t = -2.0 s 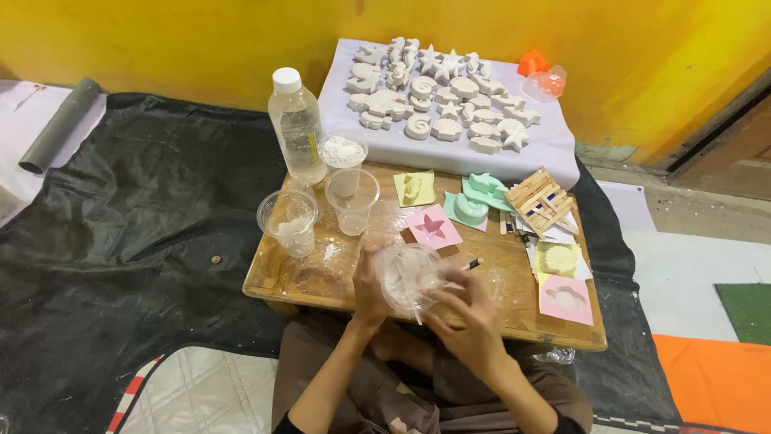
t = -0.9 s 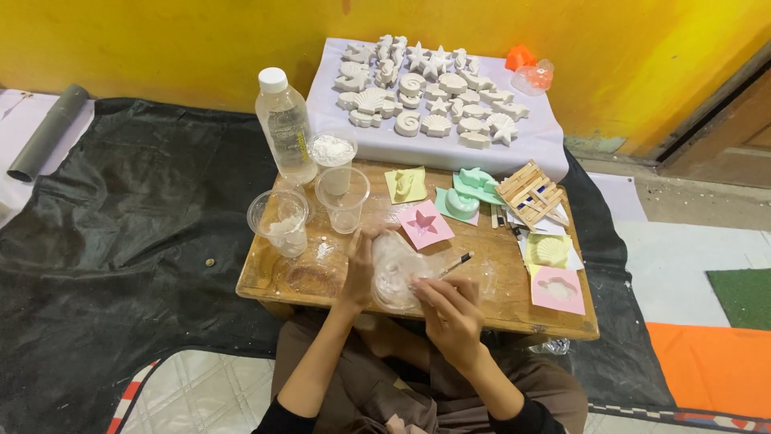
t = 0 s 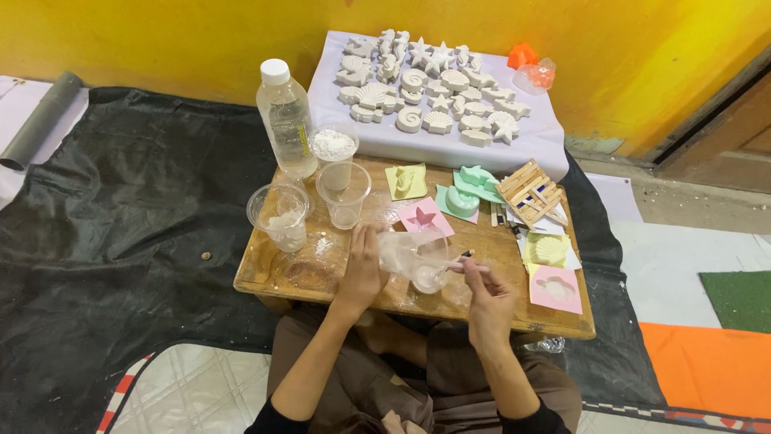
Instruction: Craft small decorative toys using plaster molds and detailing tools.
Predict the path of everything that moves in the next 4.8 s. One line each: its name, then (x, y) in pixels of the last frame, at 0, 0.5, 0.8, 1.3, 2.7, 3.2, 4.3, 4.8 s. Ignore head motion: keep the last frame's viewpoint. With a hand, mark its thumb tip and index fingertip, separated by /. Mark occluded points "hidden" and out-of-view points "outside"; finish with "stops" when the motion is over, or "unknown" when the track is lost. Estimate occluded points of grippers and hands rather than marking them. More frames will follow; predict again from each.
clear plastic cup with plaster residue: (410, 254) (373, 250) (354, 242) (352, 241) (343, 247) stops
metal spatula with dark tip: (458, 259) (458, 259) (458, 259) (458, 259) (444, 279) (449, 279) stops
wooden craft stick: (455, 265) (498, 265) (471, 287) (488, 258) hidden hidden hidden hidden
left hand: (380, 265)/(387, 234) (375, 281)/(351, 249) (376, 268)/(335, 242) (378, 266)/(332, 241) (438, 305)/(422, 267) (432, 307)/(422, 271) stops
right hand: (465, 262)/(461, 260) (516, 261)/(511, 266) (478, 285)/(475, 288) (509, 253)/(501, 269) (446, 275)/(444, 273) (459, 273)/(453, 276) stops

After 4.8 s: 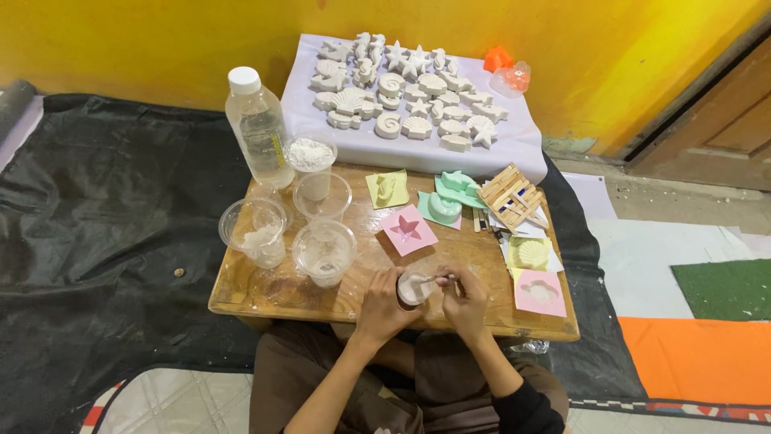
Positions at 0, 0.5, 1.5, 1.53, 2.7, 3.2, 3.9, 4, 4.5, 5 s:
metal spatula with dark tip: (434, 278) (433, 288) (423, 285) (423, 284) (435, 275) (423, 275) (418, 277) (417, 281) (426, 286) (424, 280)
pink starfish mold: (407, 230) (407, 230) (407, 230) (407, 230) (407, 230) (432, 247) (448, 270) stops
left hand: (423, 308)/(406, 275) (418, 310)/(406, 276) (425, 309)/(406, 276) (425, 309)/(405, 276) (418, 310)/(402, 275) (407, 310)/(394, 274) (408, 308)/(394, 276) (406, 309)/(395, 279) (413, 306)/(395, 279) (415, 307)/(397, 281)
right hand: (443, 272)/(438, 277) (441, 277)/(436, 284) (421, 278)/(420, 284) (421, 275)/(420, 281) (469, 238)/(452, 244) (454, 260)/(457, 255) (426, 265)/(430, 246) (420, 271)/(420, 264) (430, 277)/(423, 282) (426, 270)/(421, 278)

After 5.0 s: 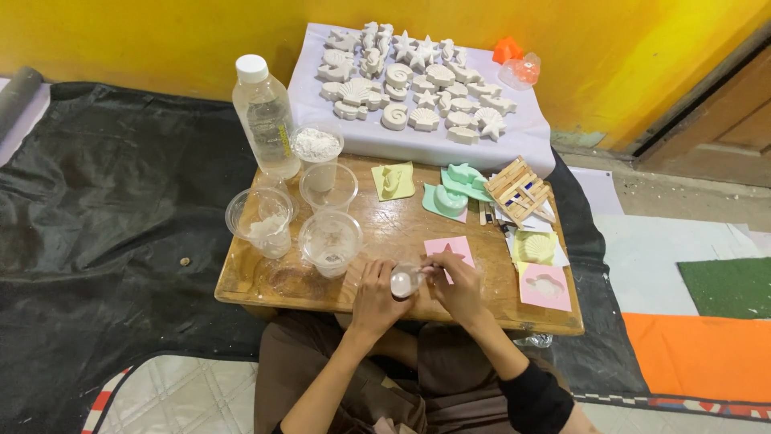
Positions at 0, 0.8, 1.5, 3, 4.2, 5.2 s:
metal spatula with dark tip: (425, 269) (426, 280) (416, 284) (428, 284) (427, 274) (423, 274)
right hand: (427, 259)/(423, 267) (433, 271)/(424, 277) (414, 274)/(411, 282) (430, 273)/(425, 282) (425, 262)/(421, 272) (439, 264)/(432, 275)

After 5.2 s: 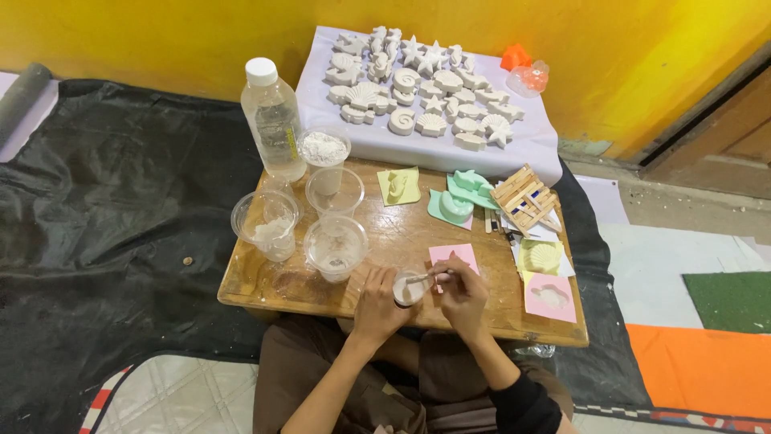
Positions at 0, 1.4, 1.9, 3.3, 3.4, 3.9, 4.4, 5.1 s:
metal spatula with dark tip: (426, 275) (419, 271) (419, 264) stops
wooden craft stick: hidden hidden hidden (491, 263) (479, 280) (438, 284) (429, 278) (430, 277)
left hand: (413, 298)/(400, 279) (426, 308)/(403, 263) (418, 268)/(424, 266) (416, 255)/(420, 252) (415, 258)/(420, 242) (420, 251)/(425, 239) (424, 241)/(423, 241) (424, 238)/(427, 242)
right hand: (443, 265)/(435, 276) (424, 264)/(417, 248) (444, 262)/(441, 250) (489, 297)/(490, 283) (484, 307)/(483, 282) (466, 292)/(452, 284) (453, 289)/(437, 281) (461, 281)/(443, 279)

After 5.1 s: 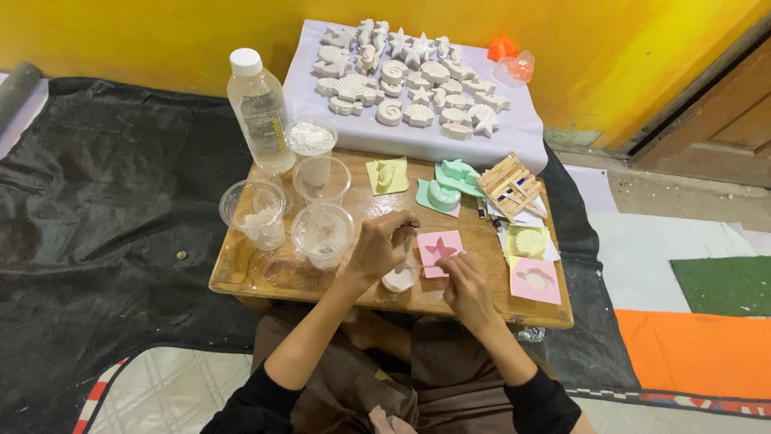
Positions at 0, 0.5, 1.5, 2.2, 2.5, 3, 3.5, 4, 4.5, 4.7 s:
left hand: (415, 228)/(418, 231) (414, 226)/(422, 229) (413, 218)/(418, 217) (407, 218)/(417, 225) (410, 219)/(410, 227) (412, 222)/(411, 229) (412, 222)/(411, 231) (403, 208)/(406, 216) (409, 207)/(413, 214) (410, 207)/(412, 214)
right hand: (453, 270)/(435, 268) (453, 258)/(436, 262) (448, 265)/(434, 266) (439, 253)/(437, 258) (445, 259)/(439, 266) (456, 256)/(444, 261) (454, 263)/(442, 268) (454, 268)/(442, 275) (449, 264)/(432, 270) (460, 263)/(441, 269)

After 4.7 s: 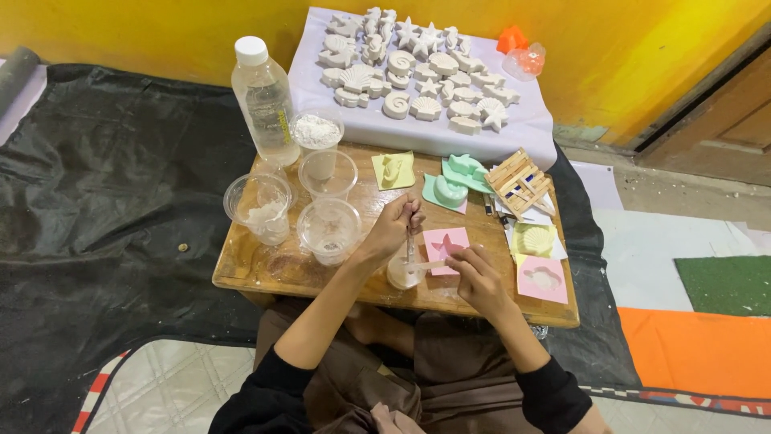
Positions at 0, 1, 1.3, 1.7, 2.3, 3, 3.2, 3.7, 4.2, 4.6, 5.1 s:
metal spatula with dark tip: (410, 244) (411, 242) (407, 244) (409, 235) (405, 232) (409, 224) (408, 223) (398, 229) (387, 242) (388, 250) (395, 257)
wooden craft stick: (428, 265) (427, 264) (420, 270) (413, 273) (419, 268) (422, 273) (420, 271) (424, 272) (436, 272) (442, 273) (459, 246)
left hand: (412, 200)/(414, 208) (418, 204)/(422, 212) (423, 209)/(424, 213) (426, 213)/(426, 216) (420, 216)/(421, 219) (418, 213)/(416, 219) (420, 210)/(415, 217) (413, 218)/(407, 224) (398, 234)/(391, 241) (399, 243)/(394, 243) (396, 246)/(394, 245)
right hand: (462, 259)/(443, 264) (456, 262)/(440, 266) (449, 269)/(433, 272) (434, 280)/(420, 278) (447, 268)/(431, 269) (447, 282)/(432, 278) (443, 274)/(431, 276) (448, 274)/(437, 278) (472, 269)/(452, 275) (478, 267)/(462, 276) (478, 248)/(473, 247)

